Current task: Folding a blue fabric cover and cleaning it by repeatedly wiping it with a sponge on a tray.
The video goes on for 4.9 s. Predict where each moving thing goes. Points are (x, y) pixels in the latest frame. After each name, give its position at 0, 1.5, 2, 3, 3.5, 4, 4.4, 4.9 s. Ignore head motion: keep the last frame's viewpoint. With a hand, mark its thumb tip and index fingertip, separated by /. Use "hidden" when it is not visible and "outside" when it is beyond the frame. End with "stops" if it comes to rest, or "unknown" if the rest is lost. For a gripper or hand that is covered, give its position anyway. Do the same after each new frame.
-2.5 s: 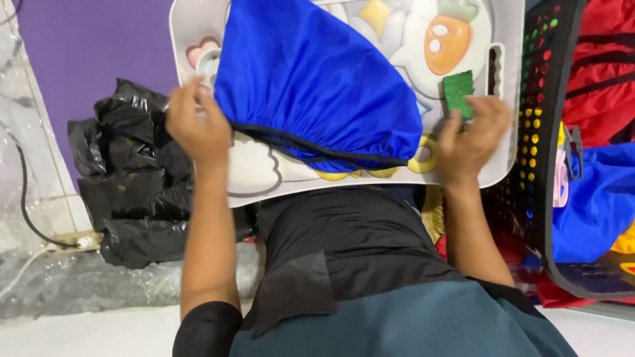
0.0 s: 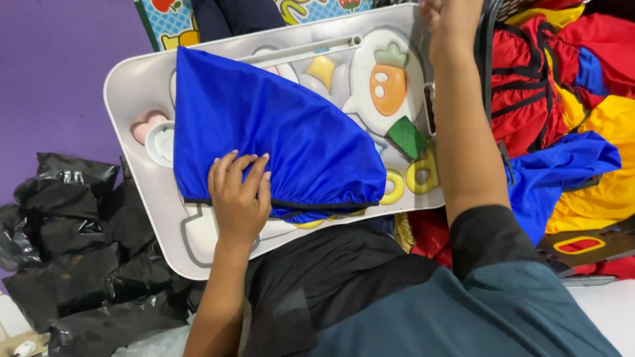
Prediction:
blue fabric cover: (270, 137) (279, 139) (287, 146) (279, 142) (283, 137) (279, 140) (270, 143) (249, 147)
left hand: (264, 171)/(266, 156) (341, 196)/(343, 166) (348, 205)/(336, 165) (309, 175)/(302, 157) (315, 164)/(306, 156) (314, 175)/(317, 168) (273, 188)/(273, 167) (229, 188)/(235, 179)

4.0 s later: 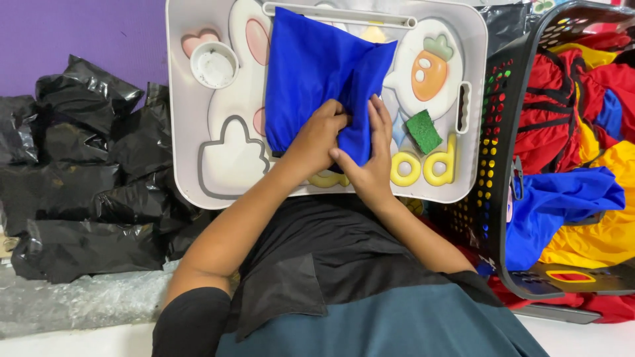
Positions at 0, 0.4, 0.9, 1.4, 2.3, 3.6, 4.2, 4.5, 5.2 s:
blue fabric cover: (325, 84) (318, 81) (298, 80) (298, 86) (290, 87) (287, 90) (289, 87) (292, 95) (297, 90)
left hand: (346, 131)/(350, 126) (307, 129)/(313, 107) (268, 112)/(277, 104) (282, 55)/(275, 40) (309, 20)/(297, 14) (304, 108)/(312, 74) (297, 185)/(305, 130) (299, 156)/(296, 133) (286, 95)/(276, 90)
right hand: (334, 151)/(371, 101) (346, 136)/(350, 98) (307, 133)/(284, 105) (292, 148)/(274, 107) (269, 148)/(270, 105) (303, 187)/(291, 134) (312, 164)/(301, 136) (319, 177)/(309, 139) (316, 100)/(320, 91)

